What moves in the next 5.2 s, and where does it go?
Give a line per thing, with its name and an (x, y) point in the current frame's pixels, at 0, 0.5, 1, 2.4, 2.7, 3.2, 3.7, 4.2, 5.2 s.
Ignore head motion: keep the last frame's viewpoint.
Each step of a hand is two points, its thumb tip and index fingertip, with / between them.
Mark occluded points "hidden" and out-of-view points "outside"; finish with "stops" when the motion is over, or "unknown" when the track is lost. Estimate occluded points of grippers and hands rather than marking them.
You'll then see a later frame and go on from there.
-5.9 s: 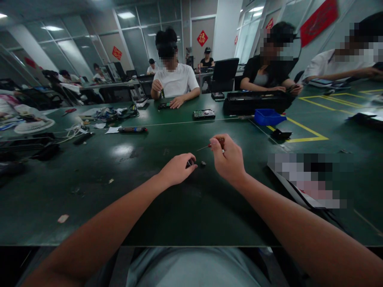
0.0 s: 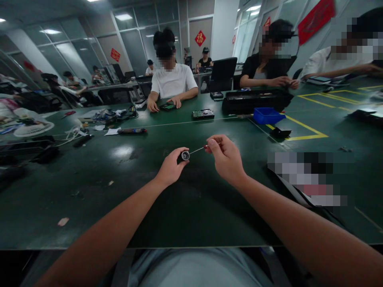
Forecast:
thin red-handled screwdriver: (203, 148) (202, 149) (199, 152) (200, 152) (200, 156) (200, 153) (201, 151) (205, 148) (201, 153)
right hand: (209, 140)/(206, 144) (207, 141)/(205, 145) (200, 147)/(207, 154) (199, 151)/(202, 150) (199, 148)/(203, 157) (201, 146)/(202, 153) (206, 142)/(203, 147) (214, 135)/(209, 143) (204, 145)/(202, 149)

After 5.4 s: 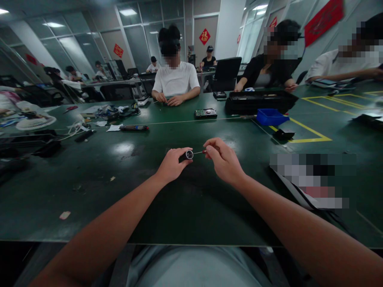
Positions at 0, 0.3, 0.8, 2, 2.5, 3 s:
black cylindrical device with silver rim: (186, 155) (186, 155) (186, 154) (181, 148) (193, 162) (176, 151)
left hand: (191, 160)/(193, 150) (190, 159)/(192, 148) (189, 159)/(192, 149) (190, 148)/(188, 149) (201, 168)/(197, 161) (185, 152)/(184, 153)
right hand: (209, 145)/(205, 149) (210, 141)/(207, 145) (218, 136)/(213, 142) (213, 141)/(211, 144) stops

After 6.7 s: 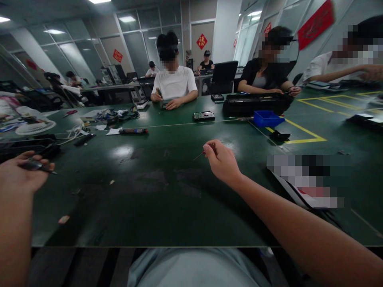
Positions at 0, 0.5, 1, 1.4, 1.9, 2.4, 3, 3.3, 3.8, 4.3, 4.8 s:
black cylindrical device with silver rim: hidden (138, 145) (190, 163) (190, 166) (186, 160) stops
right hand: (205, 146)/(204, 149) (206, 145)/(205, 149) (206, 145)/(205, 148) (207, 144)/(209, 151) (209, 144)/(206, 147) (201, 148)/(209, 156) (203, 152)/(202, 154) (203, 150)/(201, 150) (206, 145)/(204, 148) (213, 138)/(209, 145) (206, 143)/(206, 152)

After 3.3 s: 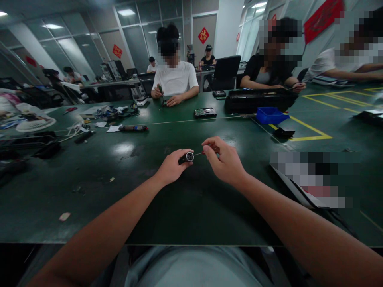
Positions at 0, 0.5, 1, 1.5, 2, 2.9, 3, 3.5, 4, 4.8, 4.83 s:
right hand: (205, 148)/(202, 148) (207, 142)/(206, 145) (215, 135)/(211, 142) (207, 140)/(208, 149) (202, 148)/(201, 150) (205, 145)/(202, 151) (205, 146)/(203, 148) (204, 146)/(203, 147) (207, 141)/(205, 145) (211, 139)/(208, 143) (211, 139)/(208, 144)

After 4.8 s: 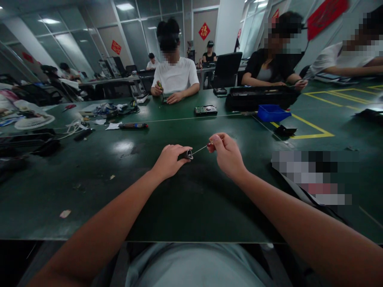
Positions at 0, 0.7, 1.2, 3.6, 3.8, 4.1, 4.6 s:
black cylindrical device with silver rim: (186, 155) (175, 145) (186, 148) hidden hidden hidden hidden
left hand: (189, 159)/(193, 150) (181, 144)/(181, 139) (191, 150)/(191, 148) unknown

